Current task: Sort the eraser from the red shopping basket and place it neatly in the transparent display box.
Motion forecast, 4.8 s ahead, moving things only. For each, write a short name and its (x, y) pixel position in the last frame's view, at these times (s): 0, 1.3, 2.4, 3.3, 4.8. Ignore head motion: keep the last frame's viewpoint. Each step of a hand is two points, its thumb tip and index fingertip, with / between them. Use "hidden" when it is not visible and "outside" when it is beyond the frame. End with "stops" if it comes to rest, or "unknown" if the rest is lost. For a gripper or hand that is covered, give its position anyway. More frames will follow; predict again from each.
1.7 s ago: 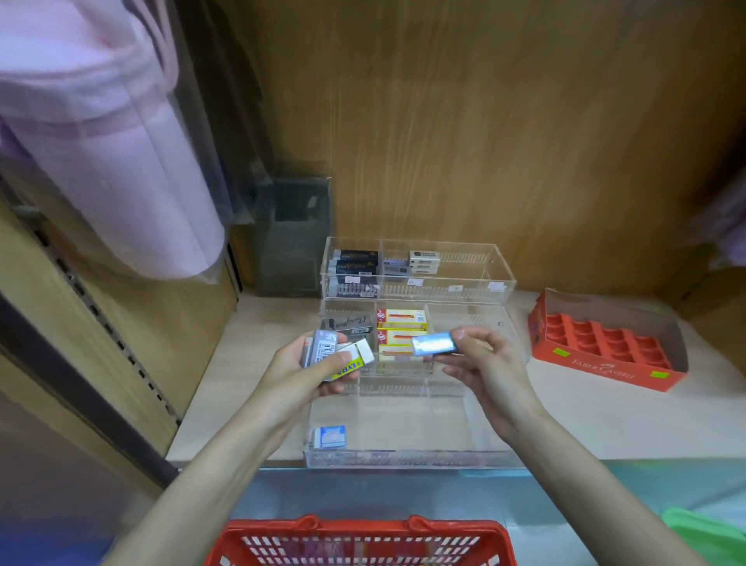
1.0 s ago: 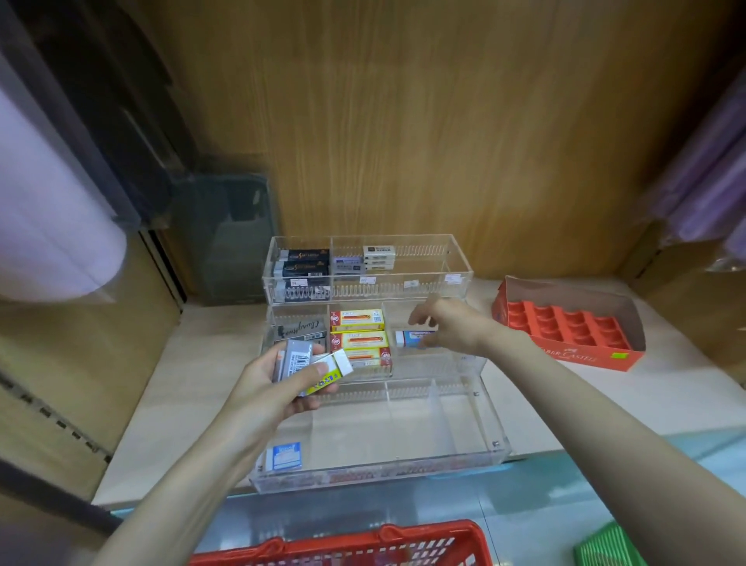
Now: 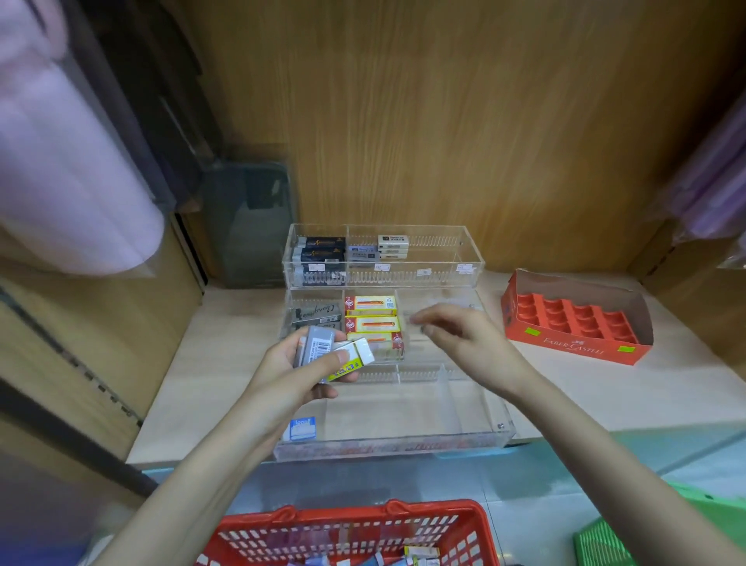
white eraser with yellow sleeve: (349, 358) (423, 309) stops
white eraser with black logo: hidden (335, 395) (318, 387) (392, 236) (390, 232)
grey eraser with black logo: (318, 345) (306, 394) (279, 381) (288, 312) (321, 344)
small pale blue eraser: hidden hidden (260, 386) (276, 321) (285, 355)
left hand: (348, 351)/(346, 337) (341, 390)/(335, 380) (308, 381)/(311, 368) (309, 307)/(312, 322) (310, 364)/(310, 348)
right hand: (426, 329)/(408, 319) (430, 321)/(422, 303) (315, 412)/(318, 377) (400, 236)/(398, 231) (329, 354)/(339, 327)

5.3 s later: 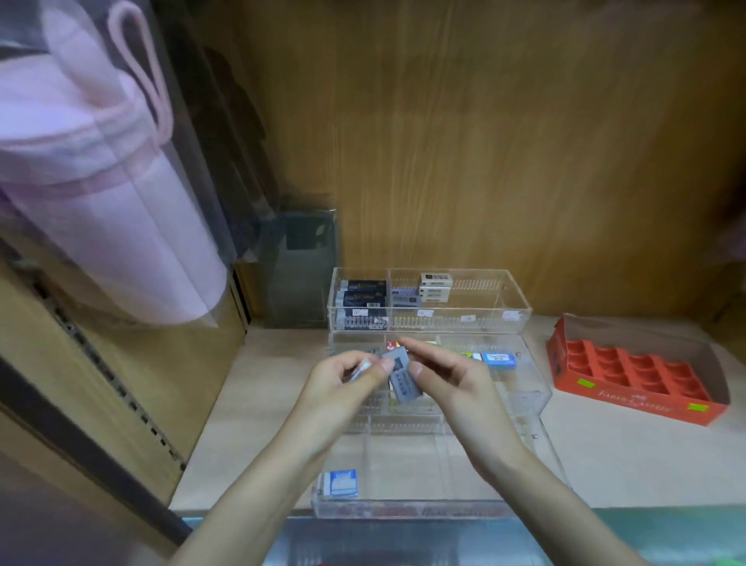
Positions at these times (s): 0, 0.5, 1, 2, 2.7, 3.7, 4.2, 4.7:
grey eraser with black logo: (402, 373) (398, 345) (405, 294) stops
small pale blue eraser: (360, 370) (359, 353) (349, 373) (348, 384) (346, 382) (352, 440) (347, 442) (347, 437)
left hand: (388, 357)/(392, 366) (385, 336)/(394, 347) (349, 351)/(370, 343) (353, 360)/(379, 355) (341, 370)/(370, 355) (318, 490)/(304, 459) (324, 506)/(321, 475) (332, 520)/(331, 455)
right hand: (406, 366)/(395, 336) (395, 371)/(401, 349) (422, 304)/(418, 300) (409, 302)/(404, 298) (418, 287)/(413, 270) (351, 443)/(350, 423) (350, 448)/(360, 424) (359, 457)/(347, 469)

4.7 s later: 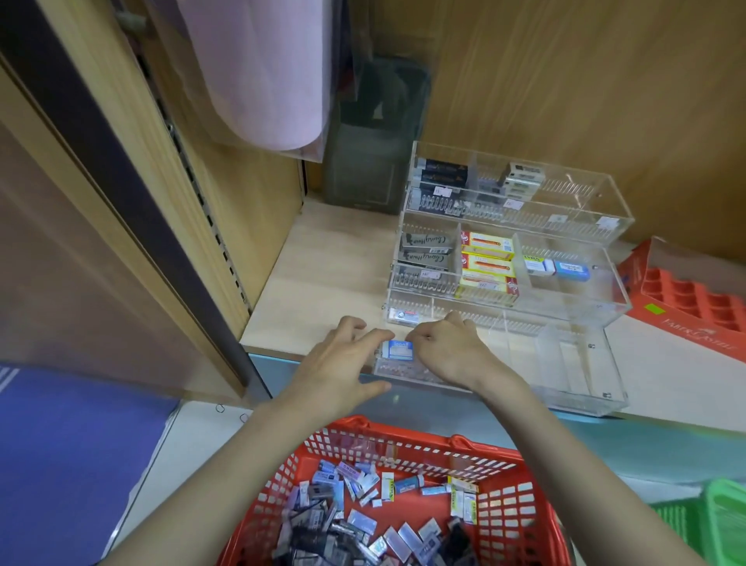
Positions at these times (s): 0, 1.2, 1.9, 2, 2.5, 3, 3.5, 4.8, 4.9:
large black eraser: hidden (453, 548) (415, 549) (415, 543) (405, 543) (406, 510) (434, 518) (466, 158) (457, 165)
bunch of blue and grey erasers: hidden hidden (349, 537) (349, 536) (350, 521) (362, 490) (385, 497) (372, 270) (368, 268)
left hand: (393, 377)/(394, 325) (349, 548)/(347, 525) (360, 547)/(350, 511) (362, 549)/(350, 513) (353, 518)/(344, 504) (374, 493)/(375, 494) (414, 508)/(407, 487) (368, 235)/(382, 254) (363, 237)/(378, 250)
right hand: (419, 333)/(401, 343) outside/(458, 553) (416, 560)/(425, 539) (413, 553)/(427, 539) (401, 553)/(405, 538) (401, 522)/(403, 494) (423, 527)/(422, 478) (465, 166)/(475, 152) (454, 173)/(461, 160)

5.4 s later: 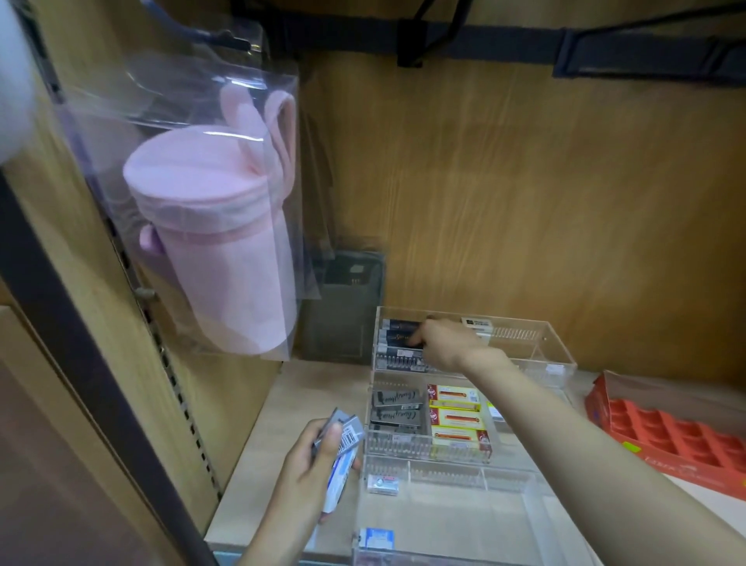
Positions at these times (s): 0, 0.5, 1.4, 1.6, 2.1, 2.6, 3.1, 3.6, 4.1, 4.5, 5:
bunch of blue and grey erasers: (342, 453) (344, 451) (379, 499) (383, 508) (392, 515) (388, 513) (378, 519) (384, 506) (415, 417) (403, 417) (407, 424)
white eraser with black logo: hidden hidden (427, 507) (428, 512) (429, 499) (433, 501) (431, 509) (434, 488) (512, 363) (487, 352) (474, 348)
left hand: (338, 423)/(352, 429) (342, 417)/(355, 427) (382, 465)/(391, 478) (390, 472)/(400, 485) (410, 489)/(418, 482) (398, 479)/(409, 482) (410, 495)/(413, 492) (400, 457)/(414, 465) (420, 386)/(428, 395) (404, 387)/(414, 390) (407, 393)/(419, 396)
right hand: (428, 345)/(403, 337) (428, 346)/(397, 343) (425, 484)/(428, 483) (415, 494)/(442, 479) (419, 484)/(422, 447) (417, 495)/(432, 468) (437, 518)/(417, 488) (432, 499)/(441, 466) (512, 378)/(520, 358) (486, 352)/(506, 353) (474, 348)/(502, 346)

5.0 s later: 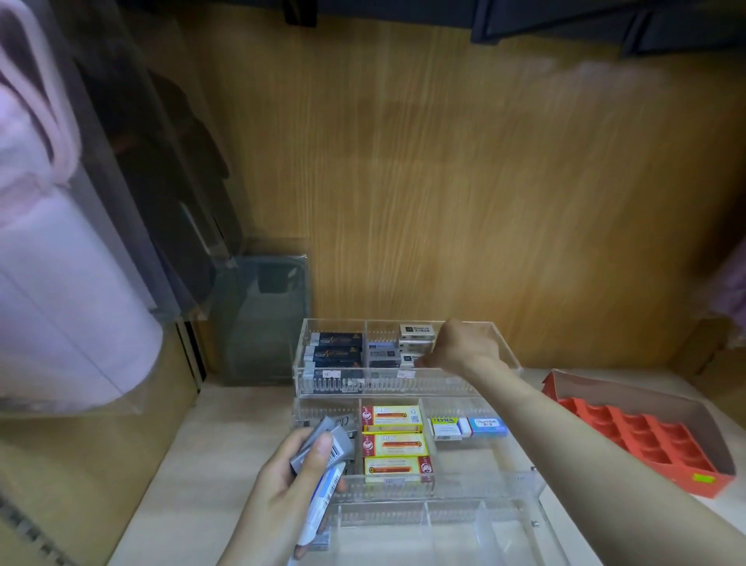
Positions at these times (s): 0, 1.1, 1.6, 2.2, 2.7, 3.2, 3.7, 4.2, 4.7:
bunch of blue and grey erasers: (324, 469) (360, 514) (342, 523) (317, 467) (312, 476) (315, 481) (315, 484) (314, 486) (309, 513)
grey eraser with black logo: hidden (387, 450) (378, 480) (387, 332) (380, 342) (381, 344) (384, 348) stops
grey eraser with black logo: hidden hidden hidden hidden hidden (309, 456) (311, 457) (310, 457) (306, 475)
left hand: (325, 429)/(341, 429) (363, 448)/(388, 464) (370, 463)/(380, 463) (335, 429)/(342, 431) (327, 444)/(336, 434) (329, 444)/(338, 435) (337, 449)/(343, 438) (333, 447)/(340, 436) (323, 468)/(337, 460)
right hand: (415, 358)/(443, 354) (394, 464)/(395, 414) (397, 481)/(383, 443) (391, 331)/(395, 317) (385, 338)/(386, 328) (388, 337)/(391, 329) (382, 340)/(391, 338) (374, 354)/(382, 341) (462, 355)/(447, 355)

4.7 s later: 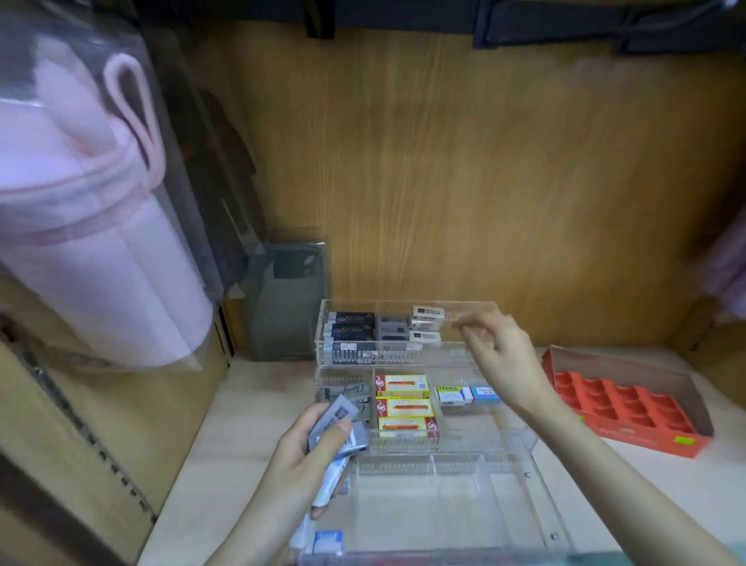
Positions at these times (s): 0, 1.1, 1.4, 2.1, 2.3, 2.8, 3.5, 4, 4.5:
bunch of blue and grey erasers: (336, 453) (332, 539) (313, 493) (297, 459) (297, 461) (295, 480) (325, 440) (346, 426) (344, 402)
grey eraser with black logo: (333, 420) (378, 474) (405, 346) (395, 324) (395, 325) (392, 322) (392, 322) (392, 322) hidden
grey eraser with black logo: (353, 438) (352, 507) (326, 465) (308, 432) (308, 434) (312, 438) (370, 420) (397, 395) (400, 328)
left hand: (346, 418)/(357, 413) (357, 480)/(363, 490) (334, 441)/(332, 449) (319, 413)/(316, 421) (315, 416)/(316, 423) (329, 411)/(317, 415) (361, 430)/(360, 416) (377, 390)/(383, 398) (339, 377)/(357, 372)
right hand: (464, 329)/(451, 329) (384, 499)/(385, 462) (407, 359)/(412, 337) (405, 312)/(401, 309) (398, 313)/(398, 306) (320, 459)/(319, 424) (384, 397)/(377, 409) (400, 413)/(399, 387) (405, 328)/(409, 325)

